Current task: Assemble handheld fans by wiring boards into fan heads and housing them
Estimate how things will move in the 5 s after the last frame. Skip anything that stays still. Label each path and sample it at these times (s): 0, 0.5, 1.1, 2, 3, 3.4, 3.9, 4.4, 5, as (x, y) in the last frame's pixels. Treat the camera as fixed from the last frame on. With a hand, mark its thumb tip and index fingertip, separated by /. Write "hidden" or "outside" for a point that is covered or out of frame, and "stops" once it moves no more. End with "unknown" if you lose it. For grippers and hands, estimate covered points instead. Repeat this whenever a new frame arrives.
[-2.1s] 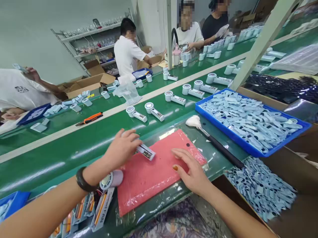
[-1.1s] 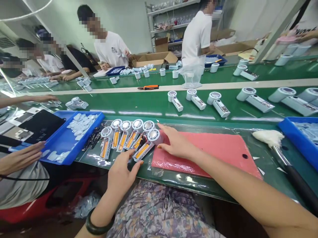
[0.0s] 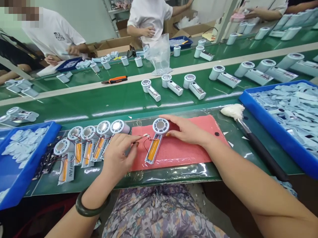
left hand: (135, 144)/(141, 141) (145, 127)/(149, 130) (141, 129)/(137, 129) (140, 131)/(140, 130) (151, 142)/(152, 137) (153, 140)/(156, 137) (153, 138)/(157, 137) (156, 138)/(155, 139) (157, 141)/(151, 136)
right hand: (167, 133)/(156, 118) (165, 124)/(151, 117) (151, 124)/(137, 126) (140, 125)/(155, 124) (153, 116)/(154, 121) (162, 116)/(160, 120) (163, 116)/(162, 121) (164, 117)/(163, 122) (163, 114)/(167, 118)

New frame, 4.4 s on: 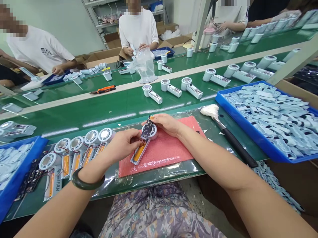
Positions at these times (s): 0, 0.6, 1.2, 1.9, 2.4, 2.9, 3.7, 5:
light blue handheld fan with orange battery and wired board: (144, 143) (144, 143) (143, 142) (155, 137) (157, 141) (152, 142) (156, 143) (160, 142)
left hand: (142, 142)/(142, 143) (142, 144)/(138, 141) (142, 141)/(143, 141) (149, 147)/(144, 127) (152, 135)/(156, 131) (152, 147)/(150, 133) (150, 150)/(152, 147) (151, 154)/(160, 149)
right hand: (147, 122)/(148, 126) (148, 119)/(152, 123) (160, 129)/(162, 130) (169, 134)/(168, 131) (172, 137)/(173, 133) (165, 142)/(165, 141) (167, 141)/(166, 139) (166, 141)/(165, 138)

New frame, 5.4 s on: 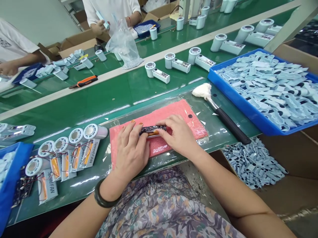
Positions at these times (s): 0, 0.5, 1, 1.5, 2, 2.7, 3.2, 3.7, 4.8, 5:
light blue handheld fan with orange battery and wired board: (149, 131) (142, 134) (146, 136) (149, 135) (150, 133) (147, 134) (142, 140) (139, 139) (134, 137) (134, 136)
left hand: (146, 143)/(149, 135) (132, 149)/(140, 143) (141, 139)/(143, 134) (142, 136)/(144, 134) (142, 135)/(143, 135) (139, 140)/(142, 128) (132, 148)/(139, 145) (131, 148)/(139, 145) (121, 171)/(123, 169) (122, 172)/(125, 169)
right hand: (156, 130)/(155, 127) (156, 131)/(155, 128) (156, 134)/(155, 130) (158, 137)/(155, 132) (160, 136)/(156, 125) (158, 136)/(155, 130) (156, 148)/(154, 142) (149, 151)/(146, 139) (146, 148)/(145, 137) (142, 150)/(142, 138)

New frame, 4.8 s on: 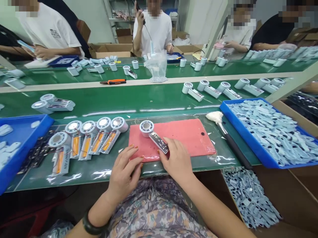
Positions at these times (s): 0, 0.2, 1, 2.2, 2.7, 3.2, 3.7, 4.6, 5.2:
left hand: (138, 163)/(142, 162) (138, 164)/(143, 162) (133, 167)/(137, 165) stops

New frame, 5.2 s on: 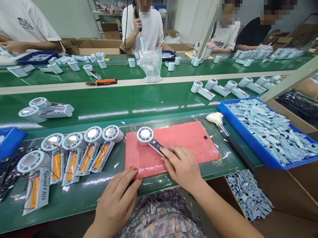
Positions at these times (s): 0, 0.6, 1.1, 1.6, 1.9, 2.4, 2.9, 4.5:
left hand: (133, 186)/(140, 182) (133, 186)/(140, 182) (134, 185)/(140, 182) (132, 186)/(140, 182) (134, 186)/(140, 183) (133, 186)/(140, 183) (134, 185)/(141, 182) (147, 165)/(142, 155)

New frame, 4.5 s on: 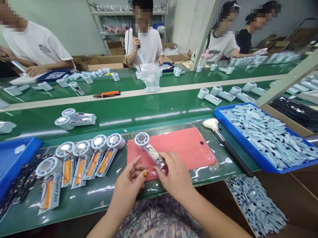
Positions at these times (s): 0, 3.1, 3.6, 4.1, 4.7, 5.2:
light blue handheld fan with fitted board: (73, 122) (87, 116) hidden hidden (167, 144) (168, 149)
left hand: (146, 170)/(143, 161) (87, 118)/(84, 117) unknown
right hand: (157, 167)/(157, 157) (178, 150)/(173, 146) (255, 140)/(248, 135) (244, 133)/(240, 135) (174, 147)/(167, 146) (174, 151)/(171, 152)

